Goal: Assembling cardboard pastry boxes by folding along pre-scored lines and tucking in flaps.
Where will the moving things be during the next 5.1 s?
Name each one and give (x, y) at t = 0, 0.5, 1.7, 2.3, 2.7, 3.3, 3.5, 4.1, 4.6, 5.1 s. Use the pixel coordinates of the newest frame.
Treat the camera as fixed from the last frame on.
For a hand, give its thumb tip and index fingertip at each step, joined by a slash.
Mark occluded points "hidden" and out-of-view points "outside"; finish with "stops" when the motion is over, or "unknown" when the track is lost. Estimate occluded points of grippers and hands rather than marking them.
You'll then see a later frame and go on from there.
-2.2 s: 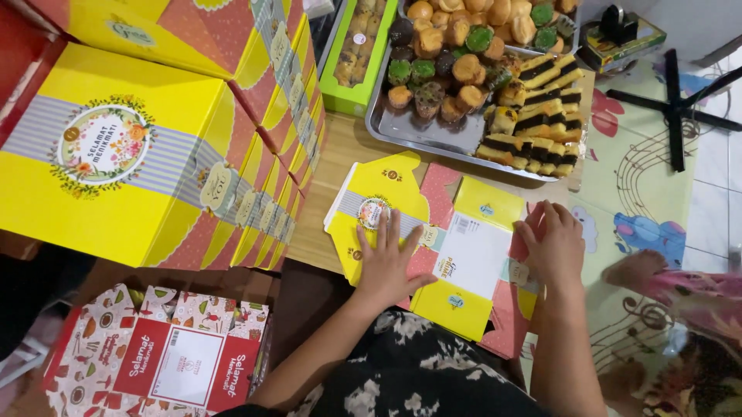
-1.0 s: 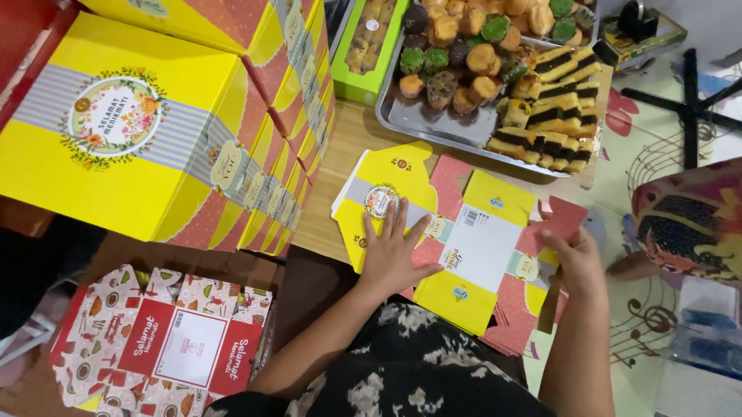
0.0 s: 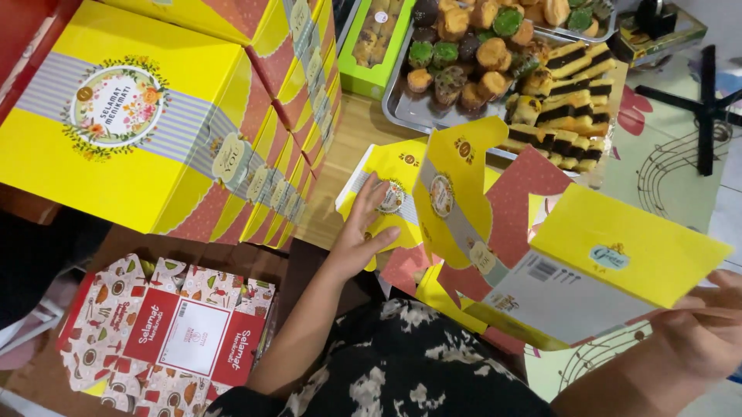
small yellow and pink cardboard pastry box: (539, 261) (517, 322) (458, 227) (448, 214) (442, 209) (444, 209) (445, 208) (442, 212) (438, 215) (432, 217)
left hand: (398, 232)/(375, 176) (398, 253)/(392, 226) (367, 222)/(368, 194) (441, 295)/(451, 277) (443, 264)/(446, 253) (467, 217)/(462, 188) (472, 201)/(458, 165) (458, 206)/(453, 205) (490, 242)/(484, 205) (487, 239)/(485, 208)
right hand: (669, 318)/(704, 285) (691, 345)/(677, 341) (544, 277)/(534, 256) (503, 273)/(502, 268) (491, 264)/(503, 232) (491, 243)/(496, 214) (492, 243)/(493, 215) (504, 233)/(527, 206) (522, 208)/(554, 179) (517, 231)/(510, 231)

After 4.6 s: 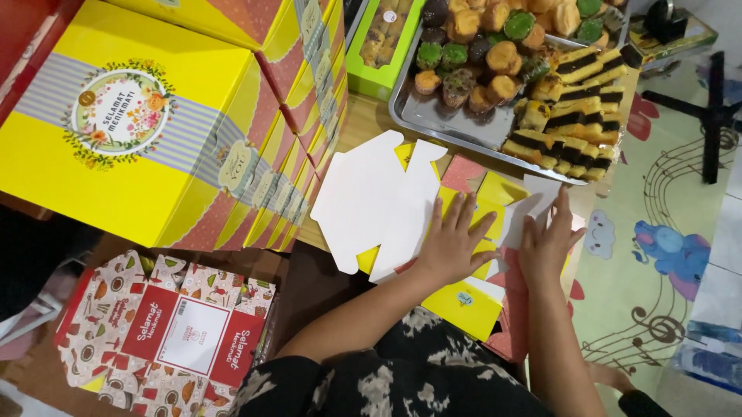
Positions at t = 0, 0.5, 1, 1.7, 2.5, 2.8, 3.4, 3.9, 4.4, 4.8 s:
small yellow and pink cardboard pastry box: (445, 222) (439, 224) (439, 224) (436, 222) (428, 219) (427, 219) (427, 220) (430, 219) (436, 223) (436, 223)
left hand: (497, 252)/(492, 214) (494, 249)/(493, 216) (492, 247)/(493, 215) (493, 248)/(494, 215) (494, 250)/(498, 223) (496, 247)/(499, 228) (478, 222)/(492, 201) (473, 223)/(486, 202) (444, 189)/(433, 158) (418, 179)/(428, 186)
right hand: (530, 218)/(565, 191) (525, 242)/(517, 240) (517, 232)/(543, 218) (521, 230)/(536, 191) (501, 227)/(533, 186) (499, 225)/(535, 190) (492, 236)/(524, 188) (500, 248)/(510, 213) (456, 243)/(473, 214) (455, 243)/(471, 213)

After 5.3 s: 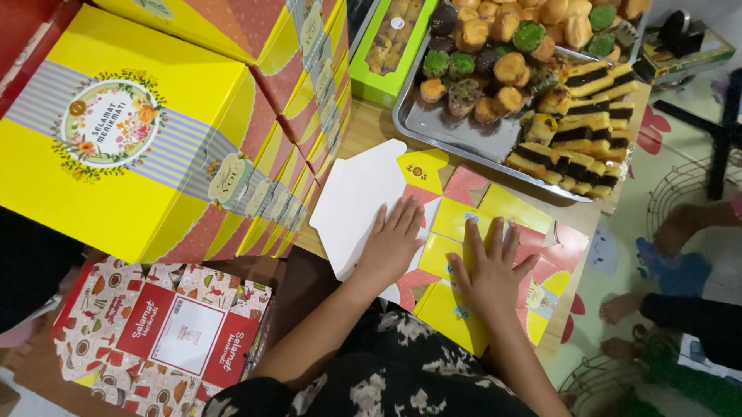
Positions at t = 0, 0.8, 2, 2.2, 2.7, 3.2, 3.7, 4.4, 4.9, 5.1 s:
small yellow and pink cardboard pastry box: (431, 231) (432, 229) (436, 229) (434, 230) (435, 231) (436, 231) (441, 233) (441, 232) (449, 233) (451, 231)
left hand: (420, 240)/(421, 210) (406, 252)/(403, 211) (395, 219)/(385, 193) (381, 253)/(376, 216) (356, 257)/(364, 235) (378, 223)/(356, 183) (380, 223)/(361, 184) (388, 201)/(383, 174) (421, 280)/(419, 236) (446, 280)/(451, 253)
right hand: (452, 253)/(470, 223) (452, 252)/(472, 222) (454, 253)/(473, 222) (453, 253)/(470, 223) (453, 252)/(471, 222) (456, 254)/(472, 227) (460, 255)/(476, 228) (461, 254)/(477, 225) (518, 287)/(546, 255) (527, 301)/(544, 280)

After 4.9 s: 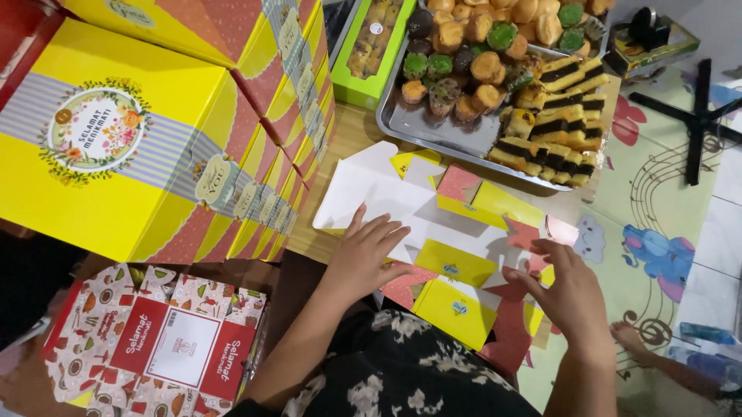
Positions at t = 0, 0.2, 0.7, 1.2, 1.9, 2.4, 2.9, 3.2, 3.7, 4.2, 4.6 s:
small yellow and pink cardboard pastry box: (438, 226) (441, 224) (436, 216) (427, 209) (425, 209) (421, 211) (420, 208) (419, 205) (422, 205) (420, 210) (426, 215)
left hand: (414, 273)/(409, 231) (438, 271)/(441, 245) (444, 260)/(448, 234) (435, 249)/(436, 243) (437, 250)/(439, 246) (433, 259)/(449, 251) (381, 276)/(388, 248) (407, 251)/(402, 250) (423, 247)/(429, 245) (455, 264)/(452, 247) (447, 276)/(420, 268)
right hand: (509, 274)/(534, 241) (519, 288)/(535, 266) (521, 271)/(529, 263) (495, 266)/(496, 262) (483, 260)/(486, 259) (461, 262)/(458, 254) (469, 255)/(462, 250) (465, 251)/(458, 249) (460, 253)/(455, 252) (468, 255)/(464, 233) (505, 239)/(514, 221)

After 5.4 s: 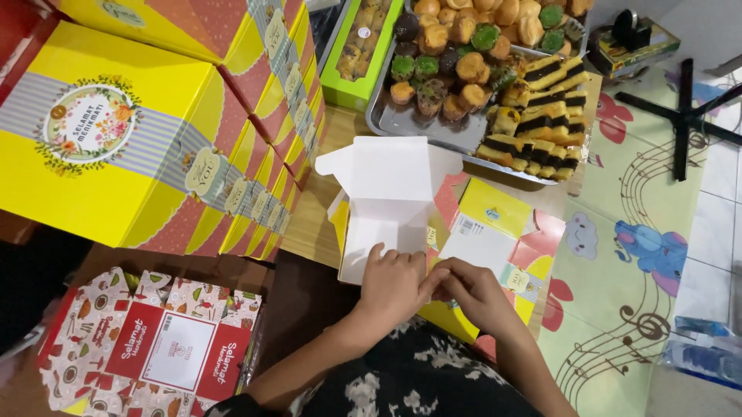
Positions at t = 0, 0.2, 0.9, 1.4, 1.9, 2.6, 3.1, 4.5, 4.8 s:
small yellow and pink cardboard pastry box: (390, 218) (391, 218) (433, 202) (439, 203) (436, 202) (435, 202) (438, 202) (422, 223) (423, 216)
left hand: (442, 271)/(419, 265) (424, 277)/(416, 260) (381, 246)/(390, 238) (397, 241)/(400, 243) (399, 267)/(387, 256) (390, 241)/(382, 240) (402, 241)/(399, 235) (357, 173)/(346, 157) (377, 167)/(380, 153)
right hand: (445, 276)/(430, 273) (459, 267)/(445, 257) (454, 251)/(448, 245) (432, 251)/(434, 248) (433, 245)/(430, 240) (432, 243)/(431, 239) (431, 246)/(429, 243) (490, 218)/(496, 195) (499, 204)/(511, 176)

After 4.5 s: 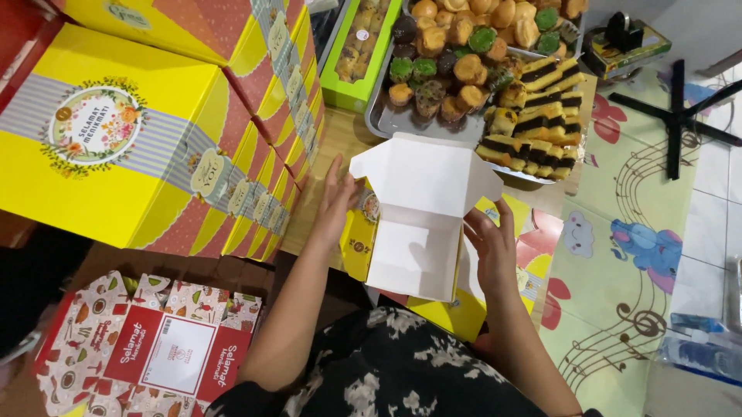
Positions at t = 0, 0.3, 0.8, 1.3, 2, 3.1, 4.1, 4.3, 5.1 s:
small yellow and pink cardboard pastry box: (417, 224) (418, 216) (425, 222) (426, 223) (429, 225) (424, 225) (424, 209) stops
left hand: (352, 174)/(340, 157) (372, 167)/(374, 153) (372, 219)/(384, 187) (386, 228)/(388, 189) (382, 240)/(391, 200) (379, 245)/(388, 203) (391, 234)/(389, 210) (388, 238)/(389, 227) (385, 237)/(387, 230)
right hand: (485, 217)/(490, 194) (493, 203)/(505, 176) (489, 228)/(479, 203) (469, 231)/(469, 199) (472, 244)/(474, 208) (459, 255)/(467, 215) (458, 245)/(461, 226) (457, 251)/(461, 239) (455, 250)/(457, 245)

